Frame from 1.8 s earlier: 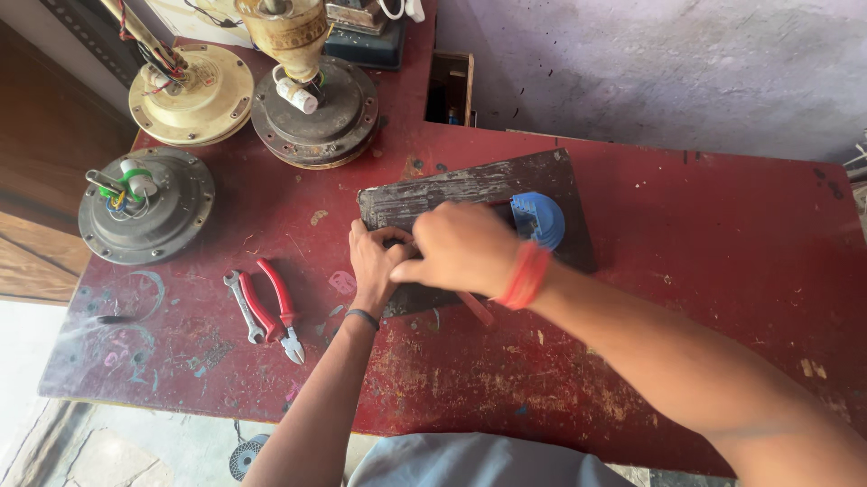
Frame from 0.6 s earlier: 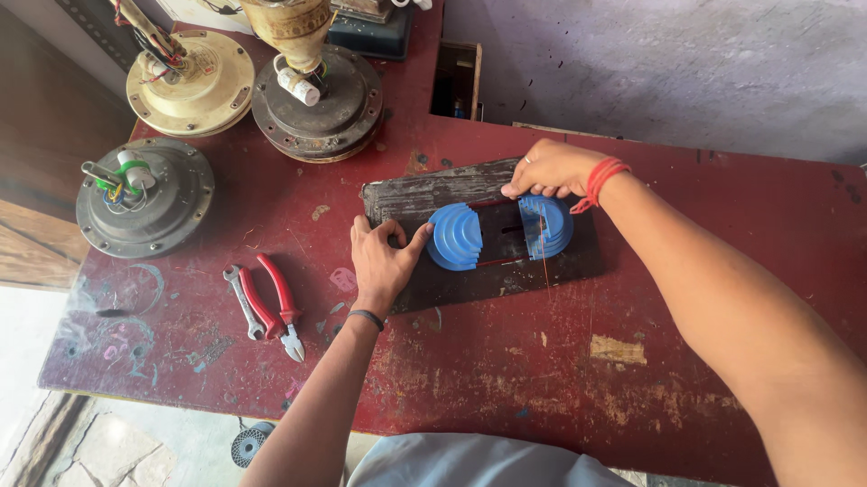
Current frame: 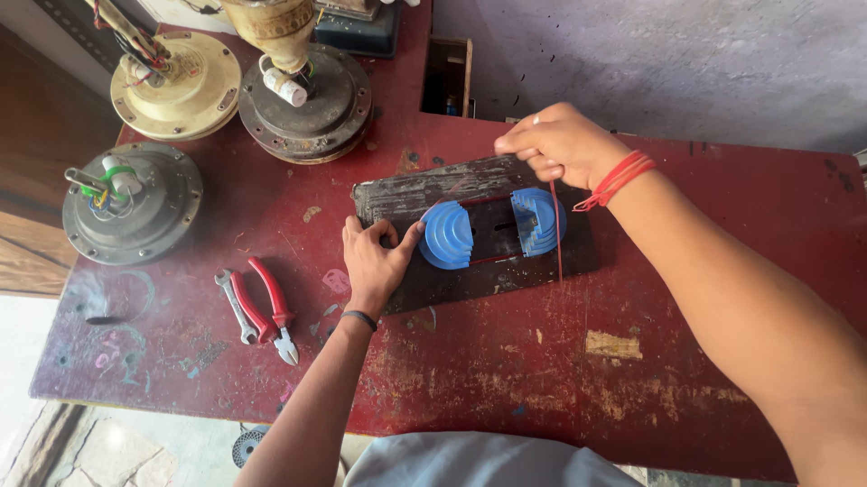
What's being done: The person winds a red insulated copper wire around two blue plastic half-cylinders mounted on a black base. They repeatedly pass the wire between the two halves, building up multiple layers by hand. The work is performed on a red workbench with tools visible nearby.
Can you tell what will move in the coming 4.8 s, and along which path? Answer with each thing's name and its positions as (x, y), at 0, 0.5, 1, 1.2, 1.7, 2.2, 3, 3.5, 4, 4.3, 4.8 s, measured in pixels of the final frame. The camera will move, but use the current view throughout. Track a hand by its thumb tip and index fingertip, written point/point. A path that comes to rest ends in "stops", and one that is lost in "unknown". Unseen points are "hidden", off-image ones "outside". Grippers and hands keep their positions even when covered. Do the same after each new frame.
black winding base with two blue stepped half-cylinders: (481, 230) (484, 235) (481, 233) (485, 242) (486, 239) (483, 248) stops
red insulated copper wire: (499, 256) (500, 260) (497, 261) (489, 272) (487, 273) (492, 281) (495, 272) stops
left hand: (423, 228)/(392, 250) (416, 222)/(395, 242) (428, 229)/(422, 206) (430, 211)/(439, 198) (432, 224)/(450, 199) (490, 213)/(491, 206) (476, 194)/(478, 196) (471, 188)/(475, 192) (472, 190)/(473, 192) (470, 191)/(473, 192) (446, 188)/(451, 175)
right hand: (508, 146)/(511, 151) (488, 164)/(495, 161) (493, 169)/(511, 170) (496, 165)/(512, 166) (551, 211)/(557, 213) (557, 207)/(562, 209) (616, 215)/(605, 231) unknown

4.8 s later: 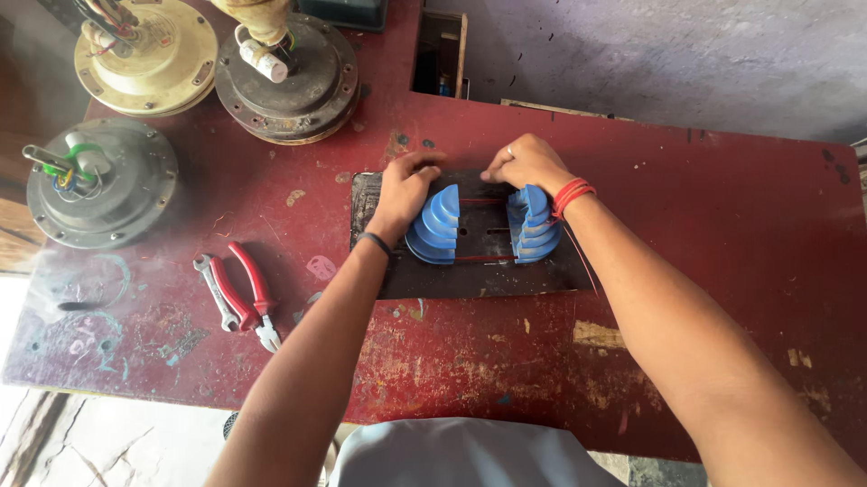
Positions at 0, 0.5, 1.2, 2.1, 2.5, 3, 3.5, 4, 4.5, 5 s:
red insulated copper wire: (484, 257) (482, 262) (479, 264) (478, 261) (475, 265) (481, 203) (486, 256) (473, 266) (470, 277) (465, 275)
left hand: (434, 168)/(440, 155) (399, 199)/(345, 190) (380, 196)/(353, 195) (378, 194)/(347, 194) (378, 195)/(344, 196) (370, 200)/(343, 196) (377, 204)/(357, 178) (419, 232)/(404, 208) (418, 223)/(423, 198) (410, 207)/(420, 193)
right hand: (487, 179)/(490, 172) (504, 177)/(510, 175) (560, 218)/(564, 225) (477, 283)/(491, 272) (403, 300)/(417, 308) (392, 223)/(391, 216) (403, 209)/(416, 201) (409, 185)/(414, 183) (415, 179)/(422, 181) (430, 167)/(436, 173)

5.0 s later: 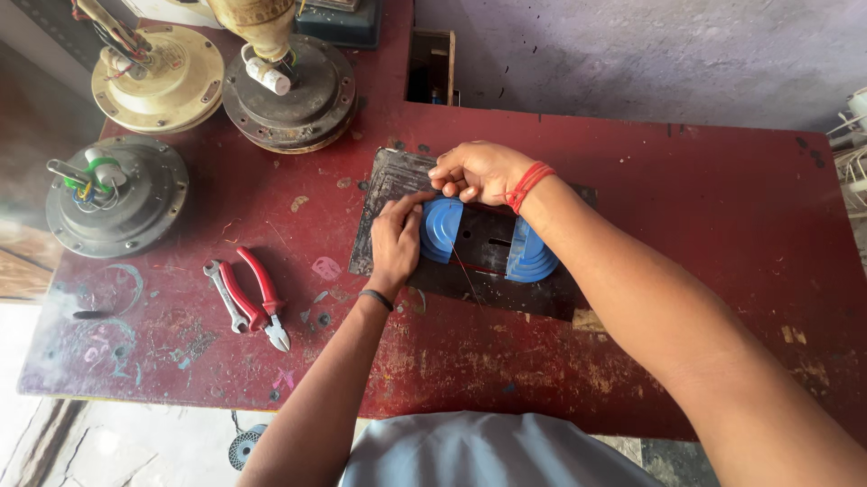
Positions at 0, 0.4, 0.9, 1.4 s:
right hand: (433, 170)/(440, 175) (431, 160)/(435, 167) (387, 171)/(395, 168) (618, 347)/(593, 334)

